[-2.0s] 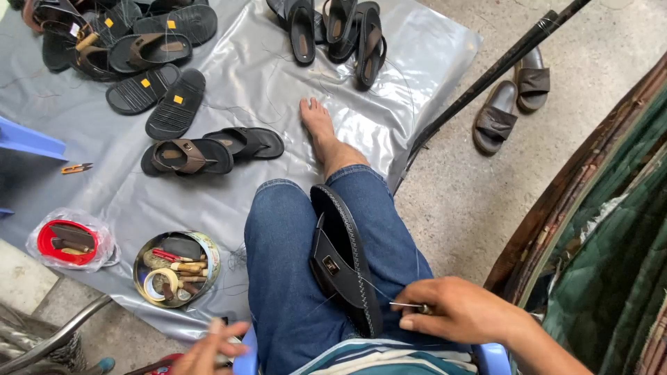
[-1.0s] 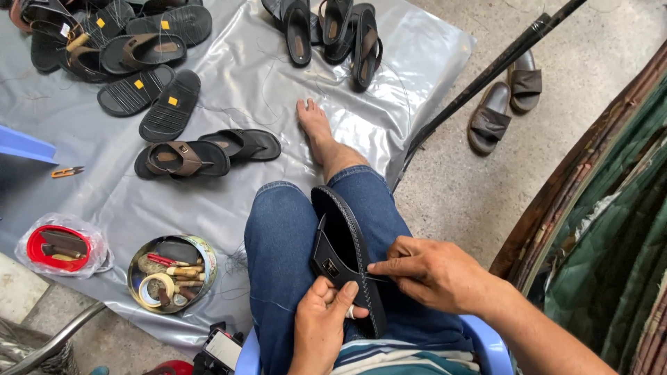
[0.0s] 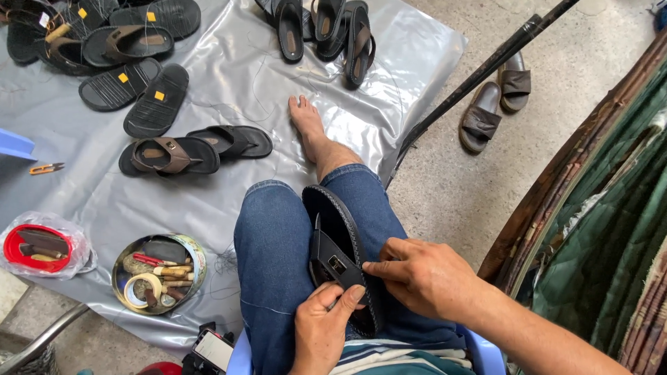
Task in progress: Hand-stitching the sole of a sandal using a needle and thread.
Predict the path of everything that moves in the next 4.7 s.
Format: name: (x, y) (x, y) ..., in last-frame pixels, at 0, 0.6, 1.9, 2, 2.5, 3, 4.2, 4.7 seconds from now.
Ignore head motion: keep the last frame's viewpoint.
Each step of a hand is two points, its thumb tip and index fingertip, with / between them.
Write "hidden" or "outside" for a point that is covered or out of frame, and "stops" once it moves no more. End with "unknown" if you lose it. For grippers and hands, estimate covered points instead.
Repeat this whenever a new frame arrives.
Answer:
wooden-handled stitching awl: (386, 274) (385, 285) (390, 277) (390, 277) (419, 254) (420, 283) (543, 227) (396, 277)
sewing thread: hidden hidden (338, 292) (338, 291) (384, 277) (378, 286) (377, 283) (367, 289)
left hand: (361, 289)/(363, 304) (359, 309)/(354, 323) (343, 300)/(324, 294) (340, 297)/(328, 294) (333, 302)/(351, 272) (382, 305)/(383, 289) (359, 318)/(361, 312) (336, 317)/(345, 314)
right hand: (385, 279)/(365, 267) (378, 294)/(365, 280) (377, 283)/(368, 274) (376, 284)/(367, 275) (427, 266)/(391, 250) (432, 289)/(390, 273) (554, 171)/(566, 183) (378, 283)/(379, 282)

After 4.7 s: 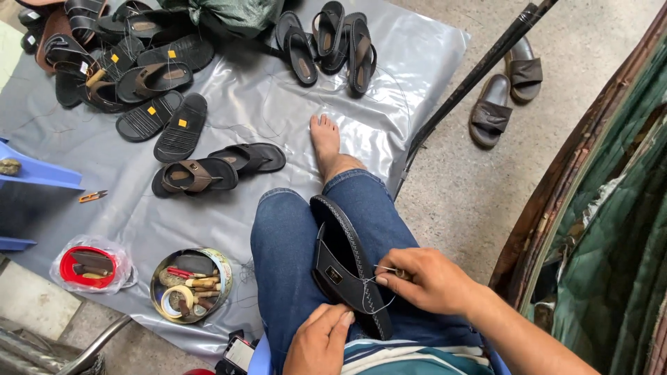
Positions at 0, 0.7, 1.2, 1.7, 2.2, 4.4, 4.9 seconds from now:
wooden-handled stitching awl: (398, 273) (403, 269) (404, 269) (368, 277) (392, 274) (495, 241) (418, 257)
sewing thread: (373, 286) (370, 285) (366, 285) (333, 282) (277, 291) (313, 290) (368, 281)
left hand: (347, 315)/(356, 313) (355, 301)/(353, 284) (352, 301)/(355, 312) (311, 286)/(321, 279) (217, 259)/(213, 254) (96, 355)/(80, 349) (375, 301)/(362, 269)
right hand: (380, 280)/(383, 279) (381, 276)/(381, 278) (383, 278)/(385, 278) (375, 290)/(371, 293) (382, 286)/(384, 283) (472, 232)/(460, 216) (416, 265)/(397, 242)

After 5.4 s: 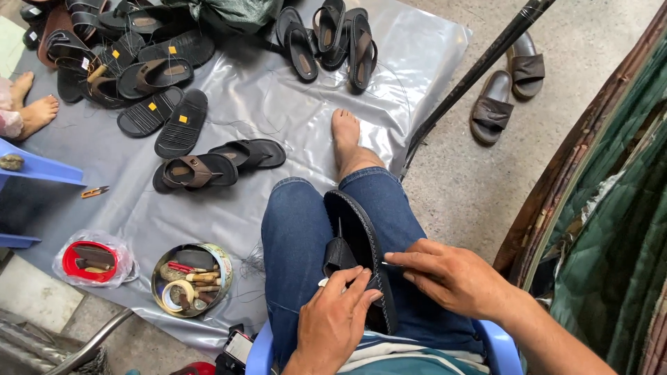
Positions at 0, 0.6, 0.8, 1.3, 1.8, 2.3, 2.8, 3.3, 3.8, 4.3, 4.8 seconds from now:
wooden-handled stitching awl: (406, 267) (405, 269) (405, 269) (399, 263) (394, 273) (397, 274) (401, 273) (397, 274) (430, 278) (404, 280) (547, 224)
sewing thread: hidden hidden hidden (366, 261) (359, 277) (366, 279) (376, 264) (363, 271) (376, 275) (359, 291) (387, 263)
left hand: (375, 294)/(368, 271) (376, 291)/(371, 272) (381, 287)/(374, 269) (384, 283)/(374, 266) (361, 295)/(357, 281) (365, 287)/(359, 288) (371, 277)/(378, 270) (363, 282)/(362, 271) (355, 282)/(360, 265) (362, 313)/(351, 282) (340, 294)/(346, 288)
right hand: (409, 277)/(385, 258) (409, 274)/(382, 263) (405, 277)/(385, 261) (392, 268)/(381, 259) (386, 280)/(374, 266) (386, 279)/(376, 265) (388, 281)/(377, 268) (386, 284)/(376, 267) (407, 289)/(393, 260) (381, 283)/(365, 282) (548, 184)/(555, 183)

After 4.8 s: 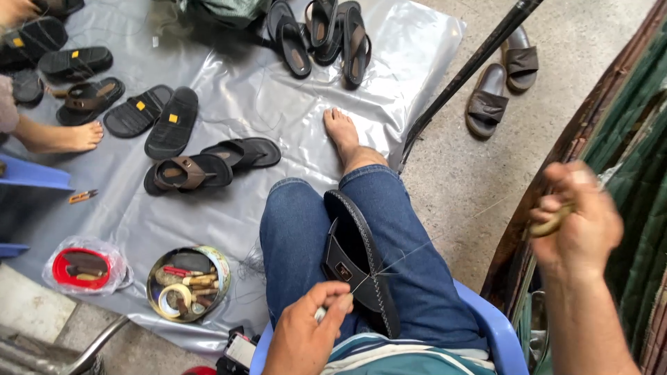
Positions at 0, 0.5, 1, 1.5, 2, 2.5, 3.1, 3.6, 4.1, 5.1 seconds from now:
wooden-handled stitching awl: (550, 222) (405, 270) (415, 273) (412, 299) (438, 246) (404, 269) (405, 268) (407, 268) (395, 275) (399, 273)
sewing thread: (391, 266) (373, 285) (379, 278) (377, 304) (334, 276) (362, 279) (374, 276) (369, 274) (364, 273) (363, 275)
left hand: (345, 300)/(350, 292) (352, 336)/(364, 328) (365, 285)/(368, 271) (384, 310)/(363, 264) (235, 318)/(248, 291) (369, 295)/(355, 274) (375, 285)/(374, 276) (380, 281)/(380, 272) (368, 288)/(368, 280) (363, 291)/(362, 293)
right hand: (550, 182)/(557, 181) (389, 271)/(388, 268) (391, 276)/(387, 274) (383, 309)/(385, 310) (415, 256)/(393, 237) (407, 278)/(379, 264) (409, 278)/(382, 264) (409, 275)/(385, 262) (392, 284)/(375, 267) (392, 281)/(377, 268)

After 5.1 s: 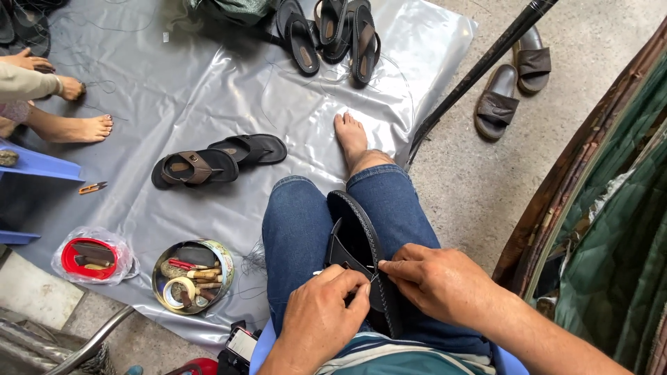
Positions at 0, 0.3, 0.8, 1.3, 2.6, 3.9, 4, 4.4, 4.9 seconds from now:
wooden-handled stitching awl: (401, 273) (401, 273) (401, 273) (401, 271) (403, 274) (401, 273) (400, 273) (442, 273) (406, 283)
sewing thread: (365, 273) (366, 271) (370, 269) (373, 271) (378, 271) (375, 270) (374, 270) (387, 273) (367, 294)
left hand: (364, 289)/(363, 291) (378, 294)/(371, 281) (373, 283)/(365, 288) (368, 282)/(378, 278) (369, 293)/(378, 269) (365, 285)/(369, 274) (364, 284)/(374, 266) (362, 276)/(372, 252) (353, 312)/(343, 278)
right hand: (393, 280)/(379, 267) (394, 279)/(379, 267) (393, 281)/(379, 267) (395, 280)/(380, 266) (393, 282)/(377, 264) (393, 281)/(378, 263) (396, 284)/(378, 264) (415, 289)/(399, 251) (383, 286)/(378, 294)

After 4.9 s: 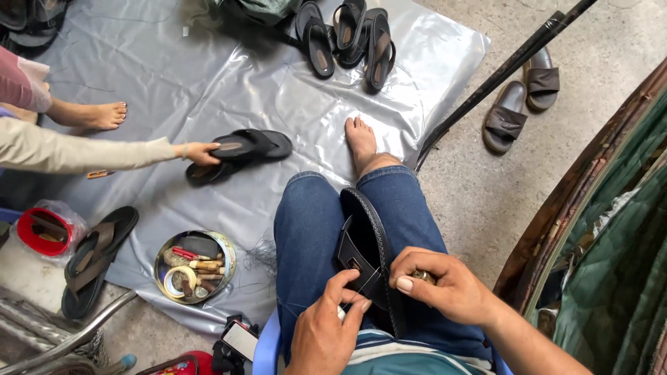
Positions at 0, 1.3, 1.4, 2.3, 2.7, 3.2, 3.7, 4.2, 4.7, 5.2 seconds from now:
wooden-handled stitching awl: (421, 277) (422, 257) (424, 261) (418, 256) (415, 263) (413, 264) (418, 262) (413, 261) (406, 265) (408, 268)
sewing thread: (379, 288) (375, 272) (367, 280) (367, 269) (345, 262) (378, 267) (389, 268) (386, 262) (377, 266) (370, 264)
left hand: (364, 305)/(355, 272) (310, 332)/(336, 332) (337, 295)/(345, 272) (328, 277)/(339, 262) (273, 258)/(274, 244) (382, 278)/(380, 267) (392, 276)/(392, 267) (388, 275)/(388, 267) (367, 293)/(371, 296) (366, 267)/(360, 254)
right hand: (399, 279)/(392, 287) (406, 264)/(403, 259) (404, 266)/(400, 262) (407, 271)/(392, 255) (420, 275)/(395, 257) (419, 272)/(390, 256) (416, 267)/(394, 257) (412, 275)/(397, 258) (402, 274)/(385, 261) (400, 272)/(387, 260)

